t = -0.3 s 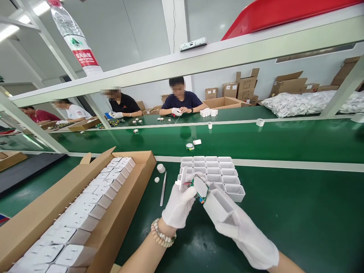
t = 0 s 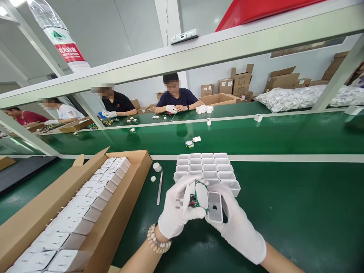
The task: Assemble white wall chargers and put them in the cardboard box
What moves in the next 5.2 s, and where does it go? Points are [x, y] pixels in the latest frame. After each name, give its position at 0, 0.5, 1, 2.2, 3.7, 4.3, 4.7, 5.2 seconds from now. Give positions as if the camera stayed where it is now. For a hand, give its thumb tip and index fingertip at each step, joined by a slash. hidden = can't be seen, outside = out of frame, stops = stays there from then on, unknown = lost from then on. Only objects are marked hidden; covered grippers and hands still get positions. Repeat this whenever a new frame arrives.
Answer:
white charger housing shell: [214, 207] [216, 212] [211, 228] [218, 219] [216, 216] [216, 216] [216, 215] [218, 213]
circuit board with wired white plug cover: [197, 196] [195, 191] [194, 188] [208, 236] [209, 228] [211, 229] [209, 228] [208, 230]
left hand: [208, 216]/[200, 177] [200, 200]/[196, 174] [206, 196]/[199, 177] [220, 257]/[219, 212] [218, 244]/[218, 205] [221, 239]/[223, 201] stops
right hand: [210, 216]/[208, 192] [211, 226]/[206, 196] [209, 238]/[201, 211] [209, 220]/[207, 193] [209, 221]/[206, 190] [208, 221]/[206, 194] [208, 221]/[206, 190] [211, 219]/[208, 193]

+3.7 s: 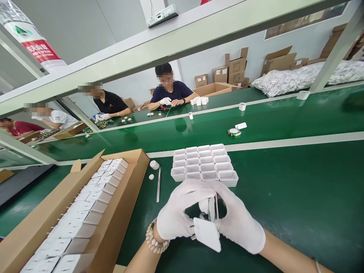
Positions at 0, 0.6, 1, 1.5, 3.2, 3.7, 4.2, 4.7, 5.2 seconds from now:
white charger housing shell: [213, 210] [213, 210] [212, 209] [215, 207] [211, 196] [212, 199] [213, 203] [214, 209] [214, 209]
circuit board with wired white plug cover: [205, 223] [207, 224] [205, 224] [204, 226] [201, 210] [203, 214] [206, 220] [204, 225] [207, 226]
right hand: [206, 216]/[201, 185] [206, 215]/[201, 189] [206, 215]/[201, 185] [208, 213]/[204, 187] [205, 210]/[202, 180] [199, 198]/[201, 186] [208, 209]/[204, 185] stops

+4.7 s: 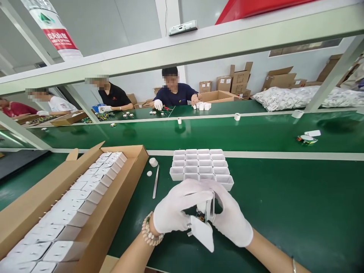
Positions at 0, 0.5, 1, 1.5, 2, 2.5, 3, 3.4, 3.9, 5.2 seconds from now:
circuit board with wired white plug cover: [201, 221] [203, 222] [204, 220] [203, 215] [202, 214] [204, 215] [203, 213] [203, 214] [203, 214] [204, 220]
left hand: [215, 239]/[217, 201] [215, 229]/[215, 196] [214, 223]/[216, 195] [215, 219]/[216, 192] [213, 221]/[214, 192] [214, 220]/[215, 192] [213, 218]/[216, 191] [213, 218]/[215, 192] [216, 226]/[217, 191] [217, 227]/[217, 194]

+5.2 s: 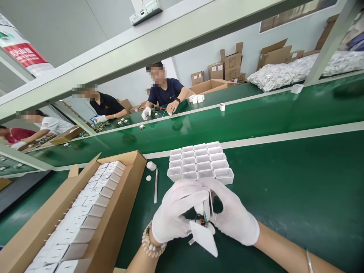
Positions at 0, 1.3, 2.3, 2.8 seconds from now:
white charger housing shell: [209, 207] [208, 208] [205, 201] [205, 200]
circuit board with wired white plug cover: [201, 225] [205, 222] [205, 218] [207, 217]
left hand: [214, 233]/[211, 196] [215, 234]/[214, 195] [213, 226]/[210, 184] [214, 227]/[208, 181]
right hand: [204, 210]/[198, 187] [200, 216]/[197, 189] [206, 204]/[202, 177] [207, 203]/[205, 178]

